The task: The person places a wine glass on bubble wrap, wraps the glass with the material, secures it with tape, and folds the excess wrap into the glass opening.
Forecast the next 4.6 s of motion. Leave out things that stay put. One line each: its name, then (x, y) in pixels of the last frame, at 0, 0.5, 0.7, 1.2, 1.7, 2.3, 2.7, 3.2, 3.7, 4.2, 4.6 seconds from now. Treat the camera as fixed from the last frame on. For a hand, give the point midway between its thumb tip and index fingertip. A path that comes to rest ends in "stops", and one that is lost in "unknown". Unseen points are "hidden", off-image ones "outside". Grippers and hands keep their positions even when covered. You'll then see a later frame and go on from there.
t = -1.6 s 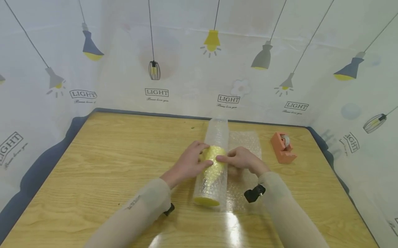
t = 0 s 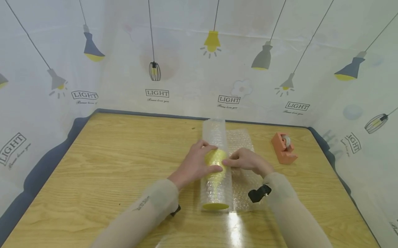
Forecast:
yellow wine glass: (215, 172) (218, 172) (219, 172) (222, 174) (223, 174) (225, 173) (227, 173) (229, 173) (230, 174) (229, 174) (221, 173)
bubble wrap sheet: (224, 169) (226, 169) (227, 170) (228, 170) (230, 170) (231, 169) (232, 169) (234, 170) (235, 170) (234, 170) (225, 169)
left hand: (219, 156) (223, 157) (225, 157) (230, 157) (231, 157) (225, 156) (223, 156) (226, 157) (228, 156) (225, 156) (217, 155)
right hand: (224, 163) (228, 162) (229, 162) (227, 162) (227, 163) (232, 163) (236, 162) (239, 161) (240, 161) (238, 161) (229, 161)

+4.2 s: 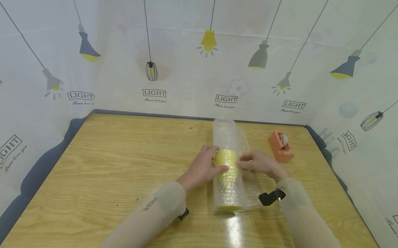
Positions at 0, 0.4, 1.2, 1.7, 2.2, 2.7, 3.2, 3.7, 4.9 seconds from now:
yellow wine glass: (227, 173) (218, 172) (217, 173) (218, 174) (220, 174) (222, 174) (224, 174) (225, 174) (216, 174)
bubble wrap sheet: (231, 169) (223, 168) (220, 169) (221, 169) (222, 168) (224, 168) (225, 168) (225, 168) (217, 168)
left hand: (223, 155) (215, 155) (215, 156) (217, 156) (221, 156) (225, 157) (227, 157) (221, 154) (213, 154)
right hand: (235, 160) (227, 160) (226, 162) (228, 160) (226, 160) (226, 161) (226, 161) (228, 160) (222, 162)

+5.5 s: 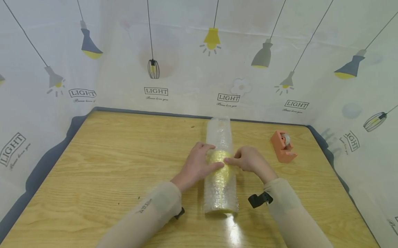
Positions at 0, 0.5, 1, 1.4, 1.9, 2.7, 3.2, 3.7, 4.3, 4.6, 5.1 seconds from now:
left hand: (219, 153) (224, 154) (228, 155) (231, 155) (224, 157) (215, 159) (210, 158) (208, 158) (212, 158) (216, 159) (222, 159)
right hand: (228, 161) (231, 156) (228, 159) (227, 160) (228, 158) (227, 159) (221, 160) (218, 160) (223, 160) stops

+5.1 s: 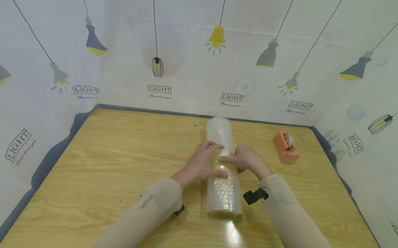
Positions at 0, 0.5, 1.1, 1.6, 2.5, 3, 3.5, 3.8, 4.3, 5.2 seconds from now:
left hand: (225, 159) (227, 159) (220, 156) (217, 157) (220, 158) (225, 158) (230, 158) (233, 158) (230, 158) (219, 160)
right hand: (226, 160) (226, 162) (229, 161) (226, 160) (228, 159) (233, 157) (231, 160) (231, 161) (232, 162) (227, 159)

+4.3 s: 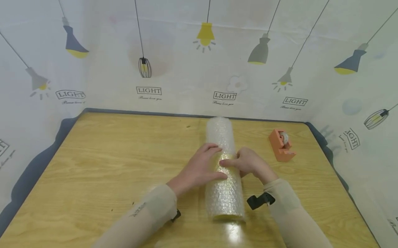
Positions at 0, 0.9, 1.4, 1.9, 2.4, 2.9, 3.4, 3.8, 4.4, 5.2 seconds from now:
yellow wine glass: (224, 176) (217, 176) (219, 177) (221, 177) (224, 177) (224, 177) (219, 177) stops
left hand: (224, 160) (212, 162) (216, 163) (221, 163) (224, 163) (223, 163) (218, 162) (215, 161) (219, 162) (222, 163)
right hand: (226, 163) (221, 161) (226, 161) (228, 160) (226, 163) (228, 163) (225, 160) (221, 160) (223, 162) (253, 153)

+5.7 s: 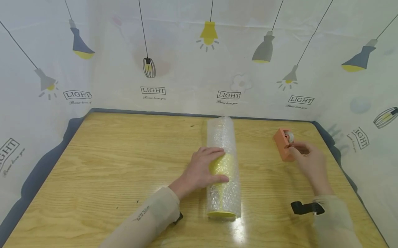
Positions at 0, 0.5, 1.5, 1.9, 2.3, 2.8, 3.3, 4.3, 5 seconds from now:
right hand: (287, 144) (288, 148) (284, 151) (287, 143) (289, 143) (292, 145) (295, 145) (292, 156) (291, 158)

